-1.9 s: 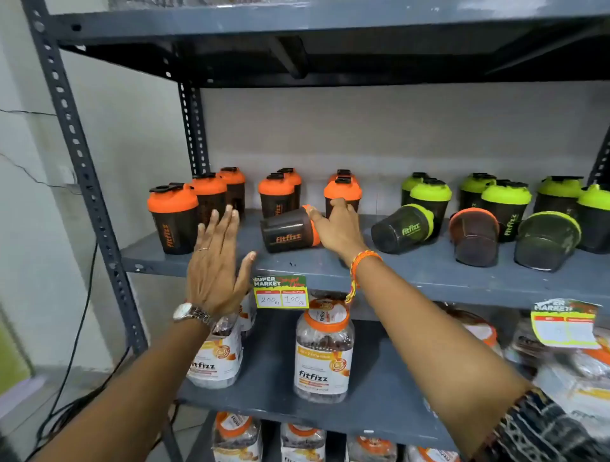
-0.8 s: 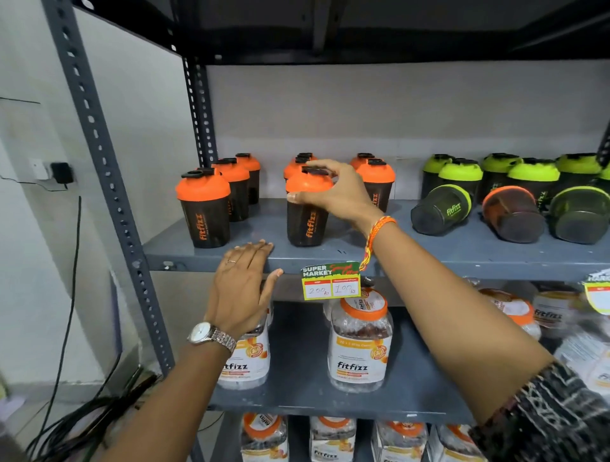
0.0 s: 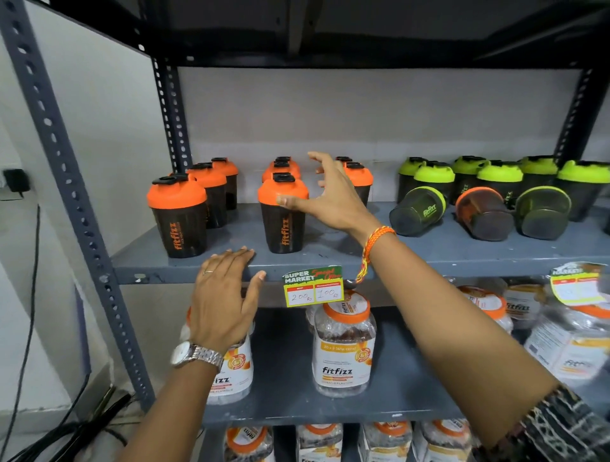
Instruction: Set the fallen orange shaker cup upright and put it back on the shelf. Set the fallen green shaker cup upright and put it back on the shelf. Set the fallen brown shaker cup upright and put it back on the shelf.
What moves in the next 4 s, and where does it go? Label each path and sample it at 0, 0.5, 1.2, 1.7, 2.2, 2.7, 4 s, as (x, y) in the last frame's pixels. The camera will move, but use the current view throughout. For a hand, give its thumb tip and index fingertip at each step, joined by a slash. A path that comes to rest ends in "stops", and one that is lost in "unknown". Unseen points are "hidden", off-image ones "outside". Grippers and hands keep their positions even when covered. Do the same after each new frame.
green-lidded dark shaker cup: (417, 211) (417, 211) (412, 213) (440, 201) (452, 198) (455, 205) (455, 205)
orange-lidded brown shaker cup: (484, 212) (484, 212) (484, 212) (484, 212) (484, 212) (484, 212) (516, 216)
left hand: (259, 273)/(250, 255) (367, 254)/(359, 232) (396, 276)/(385, 254) stops
right hand: (280, 199)/(309, 156) (426, 182)/(459, 181) (415, 191)/(434, 188) (437, 196)/(453, 168) (441, 213)/(471, 182) (500, 207)/(528, 204) (545, 202)/(539, 218)

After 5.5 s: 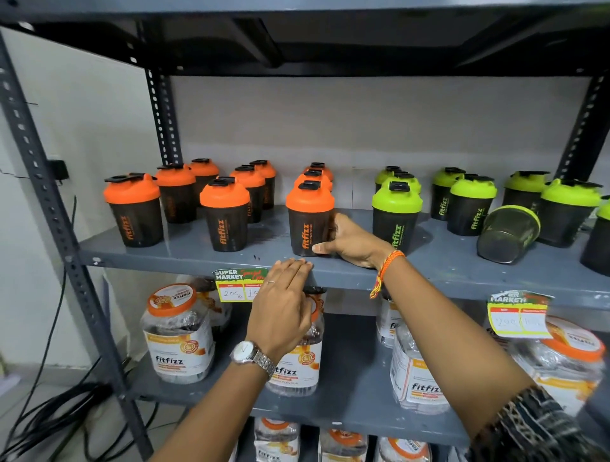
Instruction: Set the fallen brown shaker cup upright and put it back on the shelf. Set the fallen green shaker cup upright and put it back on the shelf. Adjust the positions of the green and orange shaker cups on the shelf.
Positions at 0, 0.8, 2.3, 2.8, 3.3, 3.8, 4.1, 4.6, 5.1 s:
green-lidded dark shaker cup: (396, 217) (396, 217) (396, 217) (396, 217) (399, 221) (420, 222) stops
green-lidded dark shaker cup: (508, 233) (508, 233) (518, 226) (509, 228) (501, 230) (508, 228) stops
left hand: (304, 295)/(306, 267) (356, 302)/(357, 270) (385, 301)/(380, 271) (397, 270)/(384, 259) (405, 261)/(379, 223) (429, 262)/(402, 234) (426, 263)/(404, 235) (436, 267)/(399, 235) (426, 298)/(400, 269)
right hand: (317, 255)/(312, 224) (436, 228)/(441, 212) (504, 217)/(539, 194) (477, 238)/(553, 191) (523, 275)/(511, 233) (514, 262)/(510, 231) (516, 263)/(512, 233) (513, 263)/(522, 218) (594, 254)/outside

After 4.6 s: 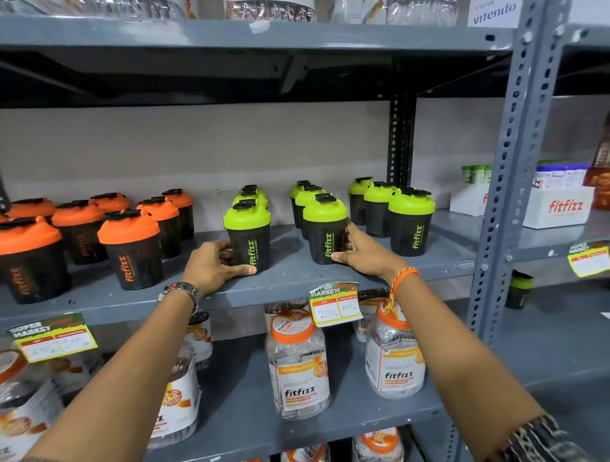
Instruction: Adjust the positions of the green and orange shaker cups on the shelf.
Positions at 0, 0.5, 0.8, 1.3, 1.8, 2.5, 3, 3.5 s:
orange-lidded dark shaker cup: (29, 260) (29, 260) (29, 260) (29, 260) (29, 260) (39, 257) (42, 256) (45, 257)
left hand: (258, 275)/(238, 250) (247, 307)/(232, 284) (248, 310)/(232, 283) (248, 313)/(232, 283) (61, 282)/(39, 267) (23, 300)/(25, 267) (26, 293)/(25, 267) (26, 294)/(23, 262)
right hand: (331, 258)/(337, 218) (384, 240)/(435, 219) (383, 240)/(431, 221) (385, 245)/(428, 223) (210, 252)/(228, 215) (119, 291)/(142, 253) (126, 289)/(147, 251) (131, 287)/(149, 251)

